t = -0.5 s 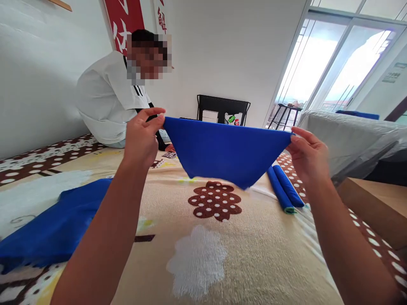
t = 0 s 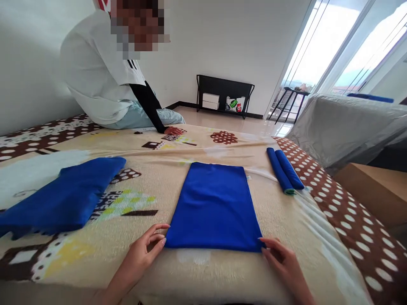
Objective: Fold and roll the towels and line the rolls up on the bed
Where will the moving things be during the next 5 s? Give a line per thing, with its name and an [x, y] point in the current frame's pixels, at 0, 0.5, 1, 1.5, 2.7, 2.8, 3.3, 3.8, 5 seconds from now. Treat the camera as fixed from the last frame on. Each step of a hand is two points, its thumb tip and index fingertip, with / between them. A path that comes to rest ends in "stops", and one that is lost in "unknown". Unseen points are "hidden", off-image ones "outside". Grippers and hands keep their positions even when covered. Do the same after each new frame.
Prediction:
blue towel: [216, 203] [215, 209] [215, 209] [215, 209] [215, 209] [215, 209] [215, 209] [215, 209] [215, 218]
left hand: [169, 236]/[168, 226] [162, 248]/[160, 236] [171, 246]/[173, 231] [180, 252]/[183, 228] [206, 180]/[208, 171] [200, 175]/[200, 167] [205, 191]/[208, 176] [183, 247]/[197, 229] unknown
right hand: [263, 245]/[259, 237] [267, 250]/[267, 236] [259, 242]/[263, 229] [253, 249]/[254, 228] [228, 178]/[229, 170] [234, 176]/[237, 169] [230, 191]/[229, 179] [247, 244]/[239, 227] [271, 264]/[264, 258]

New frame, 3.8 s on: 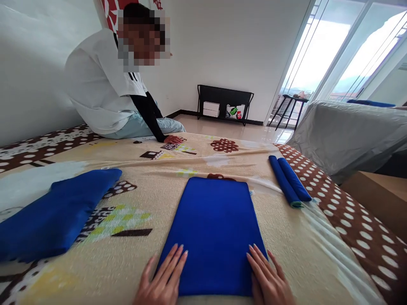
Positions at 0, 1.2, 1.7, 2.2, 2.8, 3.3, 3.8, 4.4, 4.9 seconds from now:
right hand: [253, 272]/[243, 252] [282, 298]/[273, 290] [274, 276]/[272, 269] [257, 275]/[264, 272] [259, 291]/[252, 266] [274, 281]/[266, 269] [278, 282]/[276, 282] [255, 285]/[252, 260] [245, 271]/[250, 243]

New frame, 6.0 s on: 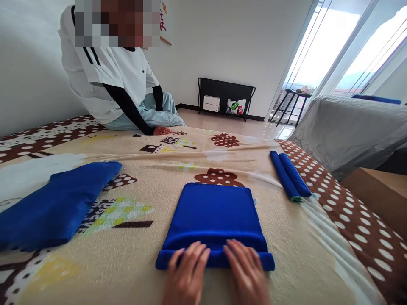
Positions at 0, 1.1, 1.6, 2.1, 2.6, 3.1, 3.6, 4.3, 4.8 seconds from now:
left hand: [195, 262]/[206, 246] [164, 263]/[179, 249] [161, 259]/[177, 244] [198, 254]/[203, 235] [193, 245]/[197, 226] [190, 239]/[192, 222] [189, 234]/[190, 219] [204, 223]/[205, 208] [170, 262]/[186, 244]
right hand: [240, 262]/[228, 245] [267, 263]/[259, 248] [267, 260]/[259, 252] [232, 249]/[233, 231] [239, 242]/[240, 228] [245, 240]/[249, 227] [246, 236]/[251, 223] [234, 222]/[234, 209] [261, 261]/[250, 244]

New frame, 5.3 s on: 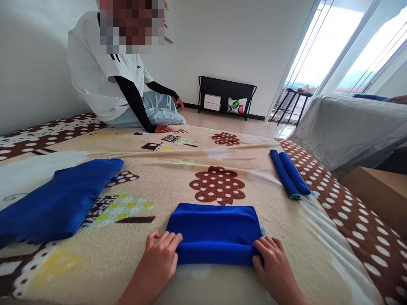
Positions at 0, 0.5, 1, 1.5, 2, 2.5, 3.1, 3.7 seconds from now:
left hand: [169, 248]/[184, 243] [189, 235]/[190, 219] [188, 223]/[187, 207] [172, 250]/[187, 236] [203, 242]/[211, 226] [199, 233]/[206, 220] [171, 252]/[184, 235] [208, 250]/[217, 228]
right hand: [260, 253]/[252, 253] [242, 234]/[242, 219] [245, 224]/[248, 210] [257, 252]/[246, 236] [229, 247]/[222, 228] [230, 236]/[225, 222] [262, 253]/[252, 234] [230, 249]/[218, 224]

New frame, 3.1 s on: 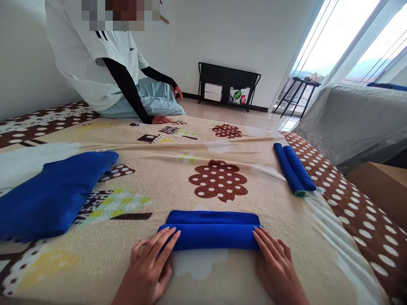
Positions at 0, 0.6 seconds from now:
left hand: [169, 251]/[182, 233] [208, 248]/[218, 226]
right hand: [265, 251]/[255, 232] [231, 247]/[219, 222]

